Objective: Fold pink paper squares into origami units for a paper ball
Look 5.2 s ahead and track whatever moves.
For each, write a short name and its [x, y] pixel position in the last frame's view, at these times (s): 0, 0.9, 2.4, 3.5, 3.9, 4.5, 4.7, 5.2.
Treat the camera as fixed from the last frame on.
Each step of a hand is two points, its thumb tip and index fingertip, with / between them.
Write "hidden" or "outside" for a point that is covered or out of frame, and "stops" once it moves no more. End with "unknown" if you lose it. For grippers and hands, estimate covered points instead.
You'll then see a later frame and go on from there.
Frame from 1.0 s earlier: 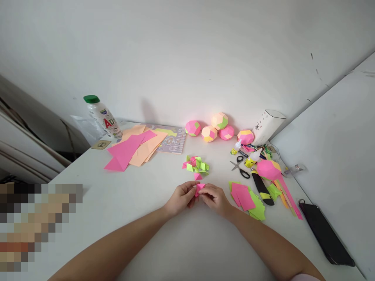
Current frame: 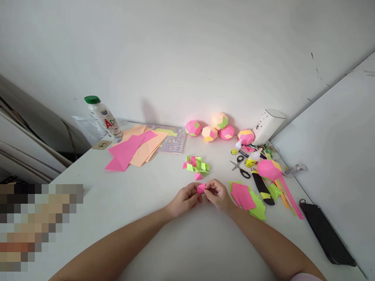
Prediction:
folded pink origami unit: [201, 189] [203, 190] [200, 188] [191, 177] [188, 173] stops
left hand: [201, 193]/[205, 189] [202, 196]/[204, 193] [200, 189]/[201, 193] [190, 183]/[195, 181] [195, 192]/[202, 188] [200, 190]/[195, 195] [201, 192]/[196, 199] [201, 192]/[198, 201]
right hand: [205, 192]/[206, 190] [206, 197]/[202, 188] [204, 190]/[200, 190] [203, 195]/[199, 195] [203, 195]/[199, 196] stops

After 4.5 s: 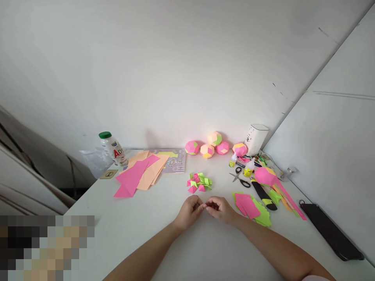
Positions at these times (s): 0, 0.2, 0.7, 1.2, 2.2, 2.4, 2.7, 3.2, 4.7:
pink paper square: [248, 206] [248, 206] [248, 206] [248, 206] [245, 202] [240, 198] [232, 193] [205, 199] [204, 196]
left hand: [205, 203]/[202, 209] [207, 205]/[203, 214] [207, 205]/[205, 216] [208, 206]/[206, 216] [206, 210]/[202, 218] [206, 210]/[201, 218] [204, 201]/[205, 210] [198, 192]/[202, 190] [204, 199]/[204, 199]
right hand: [207, 209]/[206, 209] [207, 210]/[207, 211] [207, 209]/[207, 211] [209, 211]/[211, 212] [250, 210]/[249, 211] unknown

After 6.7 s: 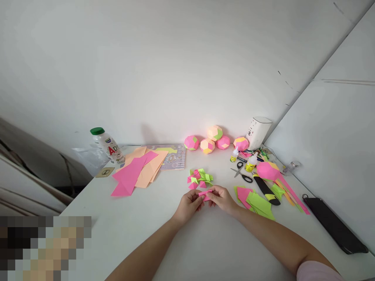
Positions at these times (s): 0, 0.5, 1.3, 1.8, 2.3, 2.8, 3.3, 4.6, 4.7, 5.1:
left hand: [205, 195]/[204, 198] [204, 195]/[204, 198] [206, 198]/[203, 202] [207, 200]/[204, 205] [206, 198]/[200, 205] [206, 197]/[201, 205] [207, 200]/[204, 205] [203, 195]/[200, 201] [203, 196]/[201, 201] [205, 197]/[203, 203]
right hand: [207, 193]/[206, 194] [207, 194]/[206, 194] [207, 195]/[208, 195] [208, 195]/[208, 196] [208, 194]/[208, 196] [208, 193]/[208, 196] [208, 194]/[208, 196] [212, 193]/[214, 196] [211, 193]/[211, 194] [207, 196]/[204, 198]

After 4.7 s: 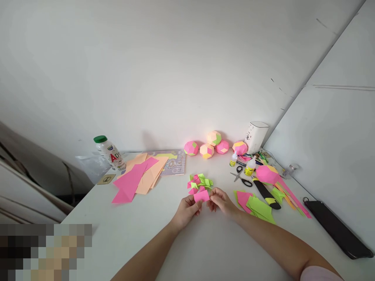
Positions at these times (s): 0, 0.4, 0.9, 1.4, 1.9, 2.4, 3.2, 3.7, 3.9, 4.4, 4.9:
left hand: [203, 200]/[201, 206] [205, 201]/[203, 207] [206, 203]/[200, 212] [206, 202]/[202, 208] [206, 203]/[200, 210] [209, 207]/[208, 214] [206, 205]/[204, 211] [204, 201]/[199, 209] [205, 202]/[202, 209] [201, 198]/[200, 202] [203, 199]/[202, 200]
right hand: [210, 198]/[210, 199] [207, 201]/[204, 203] [207, 200]/[207, 205] [207, 201]/[206, 205] [206, 200]/[206, 204] [207, 201]/[207, 205] [207, 205]/[203, 205] [212, 195]/[213, 197] [207, 202]/[205, 201] [208, 199]/[205, 201] [209, 196]/[206, 198]

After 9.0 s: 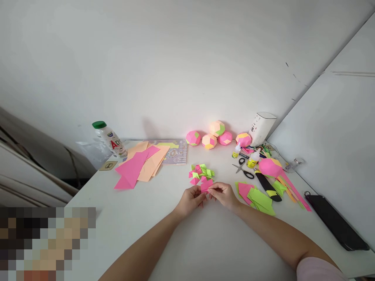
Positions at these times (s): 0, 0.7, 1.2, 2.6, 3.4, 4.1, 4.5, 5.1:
left hand: [207, 192]/[206, 195] [205, 190]/[205, 193] [206, 191]/[204, 194] [205, 192]/[202, 199] [205, 192]/[203, 194] [205, 190]/[204, 191] [206, 190]/[204, 191] [202, 186]/[203, 191]
right hand: [210, 190]/[209, 192] [209, 189]/[208, 183] [209, 189]/[208, 194] [213, 188]/[214, 190] [211, 188]/[211, 191] [209, 189]/[208, 192] [208, 192]/[207, 193] [208, 191]/[207, 196]

